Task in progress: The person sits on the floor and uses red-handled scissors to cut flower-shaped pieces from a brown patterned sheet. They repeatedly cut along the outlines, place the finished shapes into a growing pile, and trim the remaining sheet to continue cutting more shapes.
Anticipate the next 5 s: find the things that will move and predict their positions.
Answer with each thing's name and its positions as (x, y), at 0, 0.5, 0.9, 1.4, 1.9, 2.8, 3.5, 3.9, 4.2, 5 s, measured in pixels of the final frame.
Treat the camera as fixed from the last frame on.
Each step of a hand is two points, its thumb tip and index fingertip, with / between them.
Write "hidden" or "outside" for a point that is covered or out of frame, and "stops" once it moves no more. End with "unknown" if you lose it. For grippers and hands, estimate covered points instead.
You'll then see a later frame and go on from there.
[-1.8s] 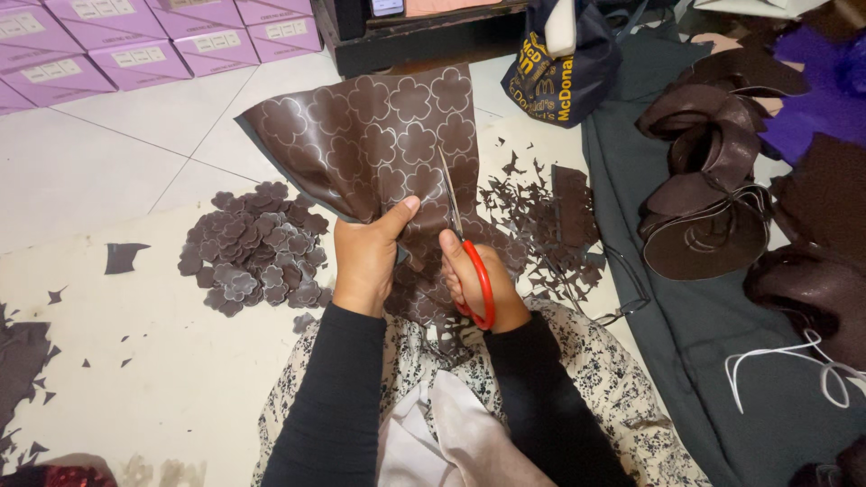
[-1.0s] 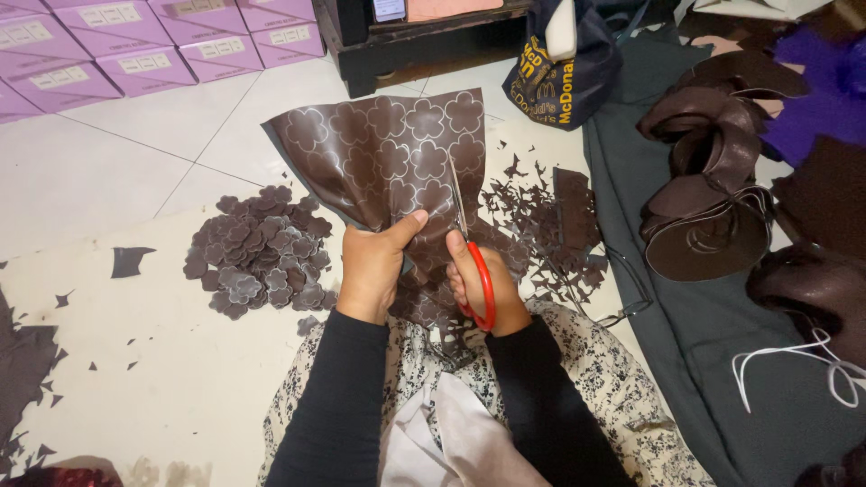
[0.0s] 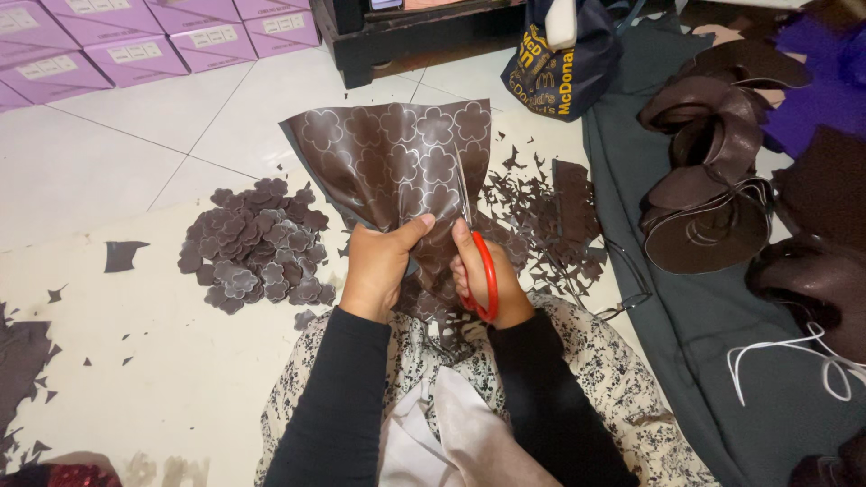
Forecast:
red-handled scissors: (471, 233) (475, 228) (476, 228) (476, 228) (476, 229) (484, 223) stops
brown flower-patterned sheet: (396, 166) (405, 173) (408, 178) (406, 182) (409, 184) (409, 191) (412, 198) (412, 196) (407, 197) (405, 202)
left hand: (429, 218)/(421, 197) (435, 226)/(431, 208) (433, 234)/(428, 210) (436, 235)/(428, 211) (439, 236)/(433, 213) (442, 247)/(436, 220) (446, 250)/(438, 222) (445, 248)/(440, 227) (441, 250)/(437, 229) (433, 257)/(428, 237)
right hand: (461, 222)/(463, 264) (468, 217)/(466, 259) (467, 217)/(466, 258) (463, 218)/(463, 255) (467, 216)/(466, 260) (473, 209)/(472, 250) (473, 205)/(452, 234) (472, 207)/(467, 246) stops

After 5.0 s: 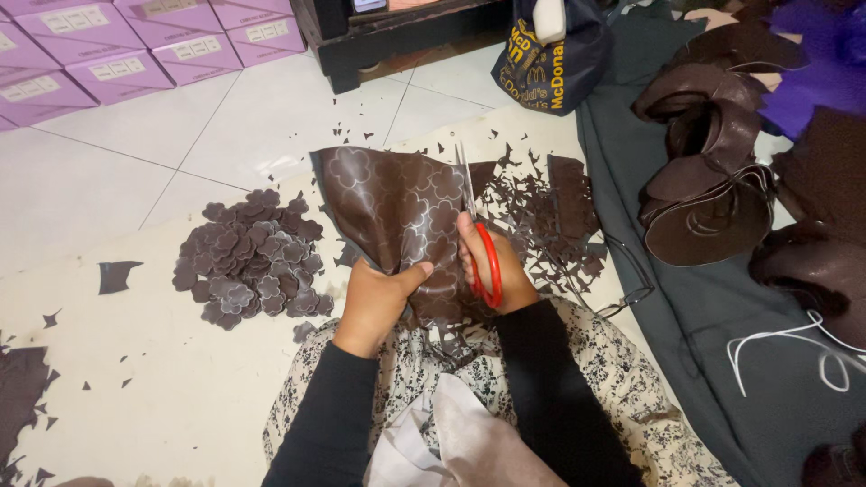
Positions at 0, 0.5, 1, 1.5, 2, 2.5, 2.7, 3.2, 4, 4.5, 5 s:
red-handled scissors: (476, 225) (481, 223) (487, 236) (464, 257) (436, 294) (438, 298) (438, 295) stops
brown flower-patterned sheet: (396, 211) (388, 216) (387, 203) (276, 183) (259, 161) (276, 156) (277, 152) (265, 156) (257, 162) (252, 161) (279, 162)
left hand: (428, 266)/(422, 246) (421, 262)/(412, 242) (420, 265)/(420, 243) (344, 228)/(332, 204) (346, 221)/(325, 189) (361, 228)/(339, 189) (363, 227)/(342, 190) (356, 227)/(332, 190) (353, 228)/(323, 187) (351, 226)/(320, 186) (370, 230)/(342, 193)
right hand: (464, 214)/(468, 253) (467, 215)/(466, 247) (445, 245)/(449, 230) (441, 272)/(454, 284) (418, 319)/(426, 323) (421, 320)/(431, 323) (426, 314)/(436, 322) (423, 313)/(439, 328) (428, 312)/(447, 328) (422, 307)/(446, 327) (423, 301)/(445, 321)

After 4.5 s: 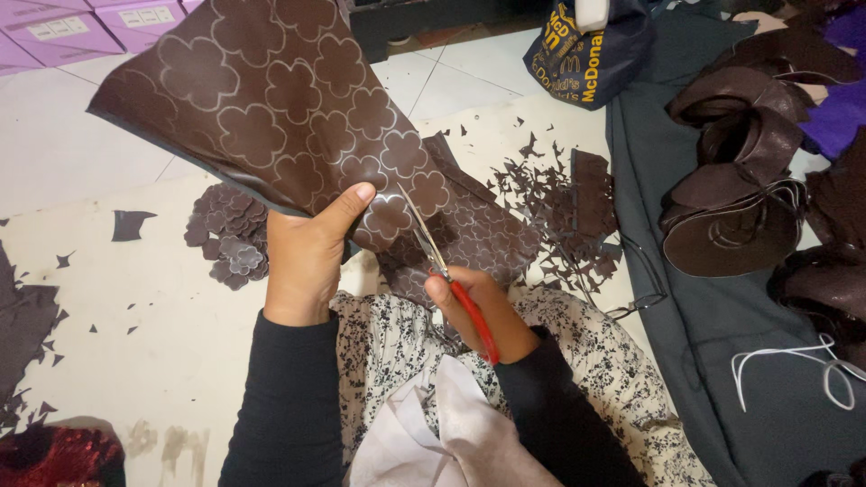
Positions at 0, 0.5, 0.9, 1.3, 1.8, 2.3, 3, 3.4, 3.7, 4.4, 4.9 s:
brown flower-patterned sheet: (275, 114) (302, 118) (302, 115) (328, 124) (323, 128) (326, 133) (321, 128) (316, 129) stops
left hand: (368, 192)/(341, 148) (387, 199)/(362, 158) (385, 201)/(362, 158) (398, 210)/(381, 168) (391, 206)/(368, 163) (394, 210)/(375, 172) (394, 205)/(375, 169) (389, 202)/(370, 166) (387, 205)/(369, 172) stops

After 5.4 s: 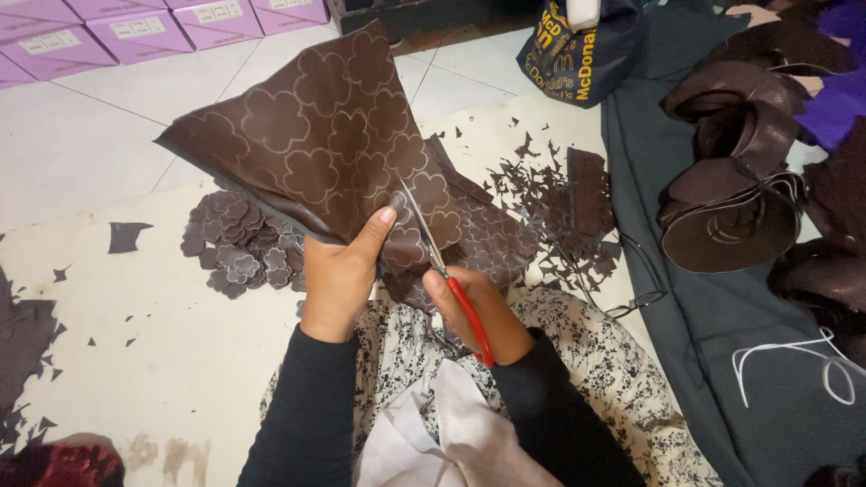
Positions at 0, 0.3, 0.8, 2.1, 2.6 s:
brown flower-patterned sheet: (322, 145) (324, 144) (349, 142) (366, 158) (368, 156)
left hand: (390, 213)/(375, 185) (389, 215)/(377, 187) (406, 218)/(393, 186) (409, 220)/(403, 207) (410, 219)/(402, 202)

